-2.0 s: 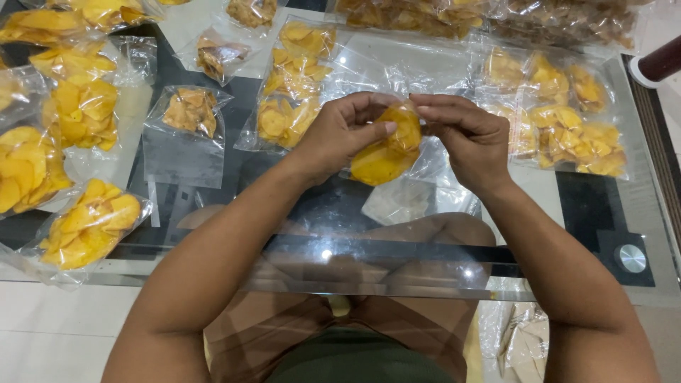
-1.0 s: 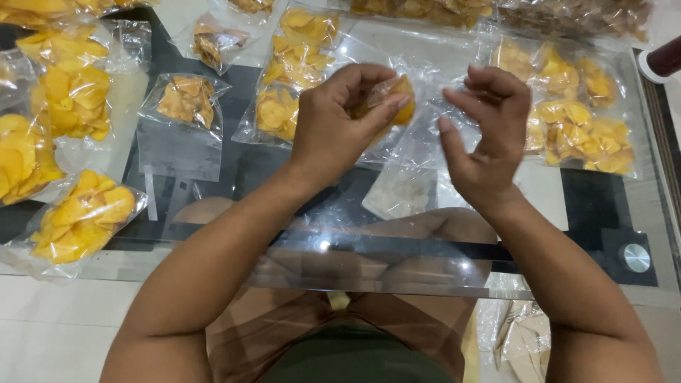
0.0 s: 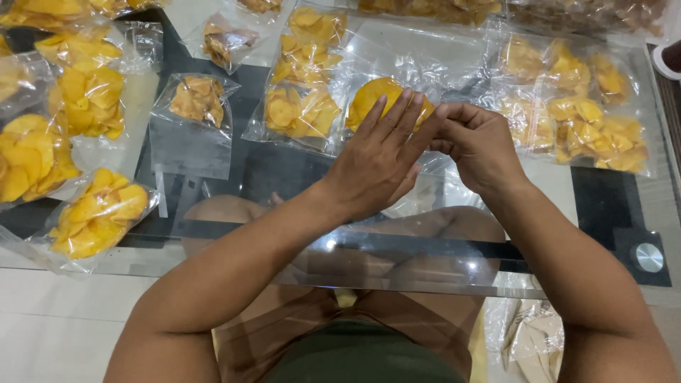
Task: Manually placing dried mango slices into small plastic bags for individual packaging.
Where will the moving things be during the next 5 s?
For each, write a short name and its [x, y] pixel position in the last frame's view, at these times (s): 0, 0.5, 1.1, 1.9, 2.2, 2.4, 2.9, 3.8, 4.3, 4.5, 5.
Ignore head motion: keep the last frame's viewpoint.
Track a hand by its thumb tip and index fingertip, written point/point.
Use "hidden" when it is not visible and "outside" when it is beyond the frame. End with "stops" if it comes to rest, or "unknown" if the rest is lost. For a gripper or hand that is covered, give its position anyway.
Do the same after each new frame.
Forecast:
small clear bag of dried mango slices: [383, 105] [591, 19] [581, 61] [544, 95] [555, 117] [506, 100] [429, 63] [377, 43] [377, 42] [376, 41] [382, 47]
left hand: [418, 165]/[440, 116] [338, 63]/[330, 17] [317, 64]/[303, 38] [320, 73]/[304, 43] [317, 73]/[303, 46] [311, 69]/[299, 41] [328, 80]/[303, 37] [343, 107]/[320, 56] [343, 108]/[319, 55] [343, 108]/[315, 45] [351, 118]/[329, 94]
right hand: [432, 116]/[434, 113] [638, 36]/[660, 26] [629, 72]/[644, 66] [594, 98]/[600, 98] [609, 112]/[609, 111] [554, 101]/[554, 100] [478, 81]/[480, 79] [417, 59]/[420, 59] [408, 85]/[408, 61] [406, 82]/[406, 58] [423, 89]/[411, 73]

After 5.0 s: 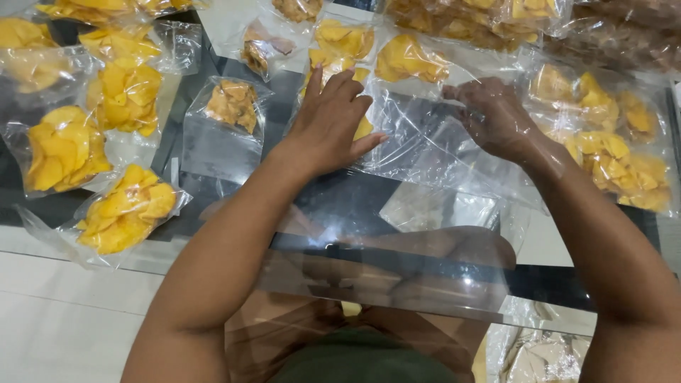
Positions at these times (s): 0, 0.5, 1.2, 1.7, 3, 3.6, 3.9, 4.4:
small clear bag of dried mango slices: hidden hidden hidden hidden [460, 126] [463, 132] [431, 144] [418, 142]
left hand: [383, 138]/[362, 111] [381, 117]/[365, 93] [242, 4]/outside outside [604, 379]/[643, 309] [628, 340]/[678, 290] [568, 352]/[611, 320] [398, 145]/[398, 125]
right hand: [454, 113]/[443, 96] [637, 68]/[622, 61] [406, 211]/[400, 180] [406, 207]/[401, 180] [472, 118]/[467, 118] [452, 143]/[476, 125] [425, 162]/[437, 133] [414, 183]/[428, 156]

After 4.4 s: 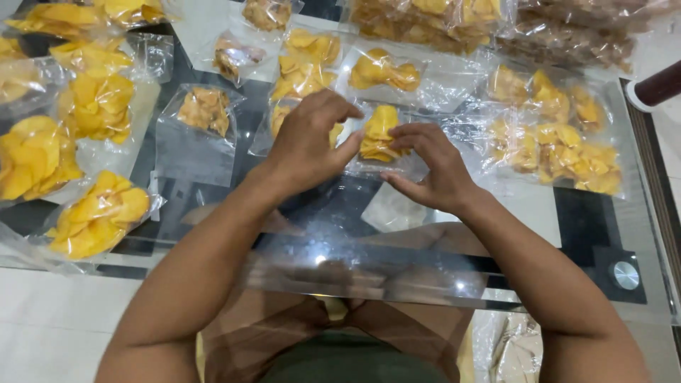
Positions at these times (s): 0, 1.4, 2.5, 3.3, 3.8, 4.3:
small clear bag of dried mango slices: [383, 135] [391, 113] [396, 144] [402, 154] [388, 162] [391, 166]
left hand: [362, 137]/[360, 117] [354, 98]/[349, 92] [380, 125]/[362, 83] [406, 94]/[406, 96] [386, 103]/[391, 91] [387, 104]/[396, 85]
right hand: [382, 174]/[393, 148] [433, 123]/[429, 117] [396, 155]/[398, 133] [426, 104]/[424, 104] [415, 109]/[415, 97] [422, 112]/[419, 92]

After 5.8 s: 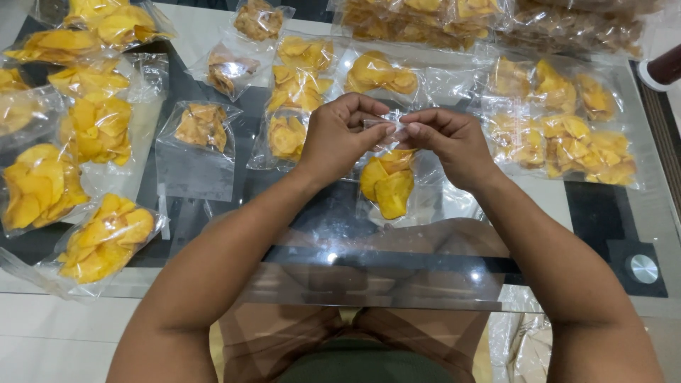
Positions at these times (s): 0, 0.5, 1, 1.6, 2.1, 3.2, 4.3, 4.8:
small clear bag of dried mango slices: [388, 181] [391, 178] [391, 172] [391, 165] [393, 158] [383, 153] [384, 96] [582, 33]
left hand: [389, 129]/[386, 111] [383, 123]/[389, 114] [377, 121]/[393, 102] [375, 117]/[390, 100] [383, 117]/[393, 91] [385, 113]/[385, 107] [420, 150]/[415, 146] [285, 68]/[276, 58]
right hand: [410, 126]/[401, 117] [412, 122]/[407, 111] [419, 123]/[410, 105] [421, 117]/[418, 103] [425, 117]/[423, 105] [417, 120]/[409, 121] [420, 124]/[410, 121] [639, 34]/[639, 31]

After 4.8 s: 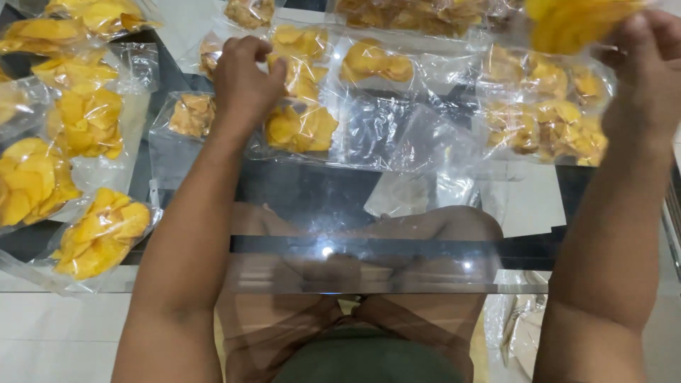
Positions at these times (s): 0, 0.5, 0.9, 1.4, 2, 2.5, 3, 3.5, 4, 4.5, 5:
small clear bag of dried mango slices: [575, 21] [558, 86] [482, 96] [564, 52] [538, 87] [520, 105] [473, 103] [429, 120] [400, 115] [378, 125] [378, 115]
left hand: [280, 60]/[270, 50] [276, 65]/[267, 65] [275, 65]/[268, 66] [278, 66]/[269, 65] [277, 65]/[267, 65] [277, 65]/[268, 66] [279, 67]/[271, 64] [338, 85]/[308, 52] [344, 90]/[314, 58] [346, 95]/[316, 59] [375, 126]/[353, 71]
right hand: [630, 22]/[630, 19] [603, 77]/[600, 84] [514, 85]/[516, 88] [612, 45]/[613, 53] [577, 86]/[586, 89] [562, 106]/[560, 105] [510, 102]/[512, 105] [464, 119]/[468, 119] [442, 111]/[441, 116] [416, 126]/[420, 131] [415, 122]/[417, 121]

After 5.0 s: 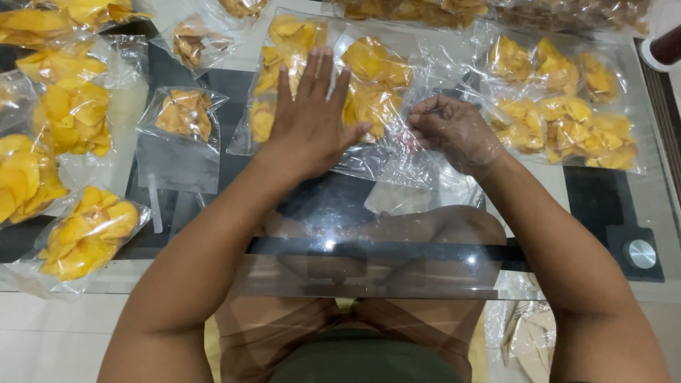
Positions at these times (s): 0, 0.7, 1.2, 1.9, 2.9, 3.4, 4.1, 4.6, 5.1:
small clear bag of dried mango slices: [375, 111] [371, 95] stops
small clear bag of dried mango slices: [102, 11] hidden hidden hidden [242, 9] [403, 159] [388, 172] [390, 178] [384, 188]
left hand: [371, 123]/[348, 63] [399, 177]/[386, 115] [400, 177]/[391, 115] [340, 67]/[317, 31] outside [383, 119]/[360, 64] [380, 133]/[382, 122] stops
right hand: [414, 118]/[415, 116] [406, 113]/[405, 117] [407, 112]/[408, 98] [547, 46]/[536, 49] [561, 35]/[555, 37] [419, 123]/[418, 121] [399, 135]/[397, 129] [406, 126]/[402, 113] [406, 128]/[399, 117]

